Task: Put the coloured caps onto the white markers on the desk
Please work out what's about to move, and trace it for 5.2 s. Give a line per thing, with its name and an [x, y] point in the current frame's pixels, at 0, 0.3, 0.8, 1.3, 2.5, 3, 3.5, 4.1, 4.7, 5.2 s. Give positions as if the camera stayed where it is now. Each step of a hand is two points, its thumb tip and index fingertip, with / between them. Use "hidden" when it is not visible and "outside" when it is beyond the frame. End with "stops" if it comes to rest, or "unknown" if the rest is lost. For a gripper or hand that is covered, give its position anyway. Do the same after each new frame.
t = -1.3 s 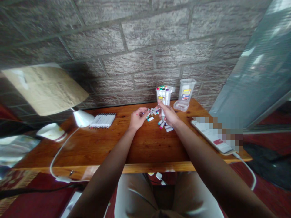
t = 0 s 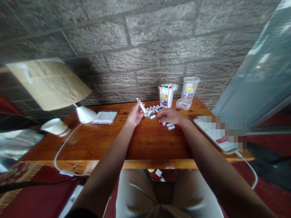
white marker: [142, 107] [143, 106] [148, 115] [152, 120] [152, 121] [152, 120] [154, 116] [154, 114] [156, 114] [161, 109]
teal-ended marker cap: [161, 112] [160, 108] [161, 106] [159, 105] [155, 107] [156, 106] [159, 103] [158, 102] [159, 100] [162, 97]
left hand: [141, 99]/[142, 104] [142, 101]/[143, 102] [151, 106]/[152, 110] [155, 114]/[157, 114] [154, 113]/[156, 113] [154, 113]/[157, 112] [155, 115]/[157, 114] [155, 114]/[157, 113] [156, 116]/[158, 114] [154, 110]/[156, 115]
right hand: [158, 122]/[157, 118] [158, 110]/[158, 110] [161, 104]/[163, 100] [160, 103]/[160, 99] [155, 111]/[153, 106] [154, 111]/[152, 106] [154, 111]/[153, 104] [154, 109]/[153, 105] [155, 104]/[154, 108] [160, 99]/[161, 96]

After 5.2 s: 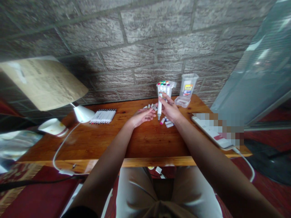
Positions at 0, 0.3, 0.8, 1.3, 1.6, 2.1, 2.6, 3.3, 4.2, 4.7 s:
white marker: [160, 107] [164, 107] [172, 102] [168, 105] [165, 106] [161, 108] [169, 105] [163, 105] [163, 100] [164, 100]
teal-ended marker cap: [161, 95] [164, 95] [175, 94] [168, 99] [165, 102] [158, 107] [182, 97] [174, 99] [174, 94] [174, 93]
teal-ended marker cap: hidden hidden [151, 115] [151, 115] [151, 115] [151, 115] [150, 114] [151, 111] [152, 106] [154, 106]
left hand: [152, 108]/[155, 113] [151, 105]/[153, 111] [150, 105]/[152, 111] [149, 105]/[151, 110] [147, 102]/[146, 108] [153, 109]/[150, 112] [155, 114]/[154, 114] [155, 113]/[154, 110] [153, 109]/[151, 106] [153, 109]/[152, 107]
right hand: [157, 97]/[159, 94] [162, 95]/[163, 93] [179, 87]/[171, 101] [154, 103]/[158, 113] [168, 96]/[172, 108] [151, 107]/[157, 111] [177, 90]/[168, 99] [163, 94]/[163, 103] [154, 100]/[155, 104] [154, 101]/[155, 106]

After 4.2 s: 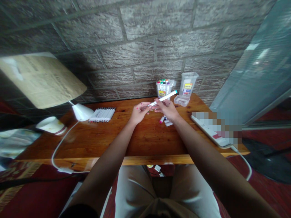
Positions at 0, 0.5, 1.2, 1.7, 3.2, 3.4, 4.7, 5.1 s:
white marker: [163, 99] [163, 99] [164, 99] [153, 99] [146, 107] [146, 107] [146, 112] [147, 110]
teal-ended marker cap: [174, 93] [174, 92] [174, 92] [152, 86] hidden hidden [140, 104] [139, 103]
teal-ended marker cap: [152, 105] [153, 105] [155, 105] hidden hidden hidden [151, 119] [154, 116]
left hand: [153, 107]/[151, 105] [153, 107]/[152, 106] [154, 109]/[152, 107] [144, 99]/[147, 103] [142, 98]/[145, 107] [142, 98]/[145, 108] [139, 99]/[139, 99] [138, 97]/[137, 101]
right hand: [154, 98]/[155, 102] [154, 100]/[154, 104] [150, 106]/[151, 105] [149, 109]/[150, 111] [148, 109]/[147, 112] [148, 108]/[150, 113] [146, 111]/[146, 113] [148, 109]/[148, 109]

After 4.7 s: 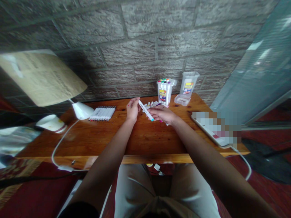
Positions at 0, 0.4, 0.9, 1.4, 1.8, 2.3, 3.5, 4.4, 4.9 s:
white marker: [146, 111] [147, 109] [156, 95] [179, 65] [173, 75] hidden hidden hidden hidden
teal-ended marker cap: [140, 103] [140, 102] [145, 97] [167, 73] hidden hidden hidden hidden hidden
teal-ended marker cap: [151, 118] [154, 116] [170, 92] [197, 54] [177, 64] hidden hidden hidden hidden
left hand: [139, 98]/[140, 98] [139, 96]/[138, 100] [143, 97]/[142, 102] [142, 98]/[142, 103] [143, 98]/[142, 102] [144, 99]/[144, 104] [147, 108]/[143, 103] [148, 109]/[144, 104] [133, 106]/[123, 105]
right hand: [146, 110]/[146, 112] [149, 108]/[148, 108] [165, 93]/[169, 90] [188, 55]/[192, 54] [174, 65]/[175, 62] unknown

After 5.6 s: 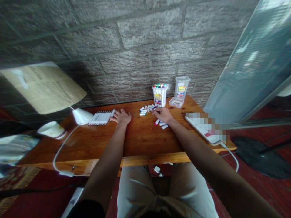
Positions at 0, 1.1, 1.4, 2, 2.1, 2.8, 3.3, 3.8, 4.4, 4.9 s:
white marker with dark tips: [112, 115] [113, 114] [114, 114] [114, 114] [114, 114] [125, 113] [131, 108] [144, 116] stops
left hand: [129, 112]/[122, 110] [129, 111]/[119, 110] [131, 112]/[121, 110] [133, 112]/[127, 111] [133, 112]/[127, 111] [131, 113]/[129, 110] [134, 107]/[134, 108] [145, 108]/[145, 109] [147, 109]/[146, 109] [147, 109]/[146, 109]

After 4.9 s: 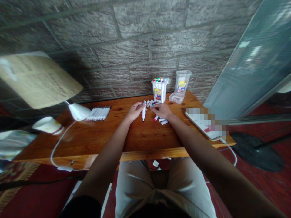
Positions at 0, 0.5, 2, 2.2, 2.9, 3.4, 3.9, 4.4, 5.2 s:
right hand: [151, 108]/[151, 112] [151, 108]/[151, 112] [151, 108]/[151, 112] [151, 108]/[152, 112] [151, 108]/[152, 112] [151, 108]/[151, 112] [151, 108]/[151, 112] [151, 108]/[151, 111] [143, 115]/[147, 117]

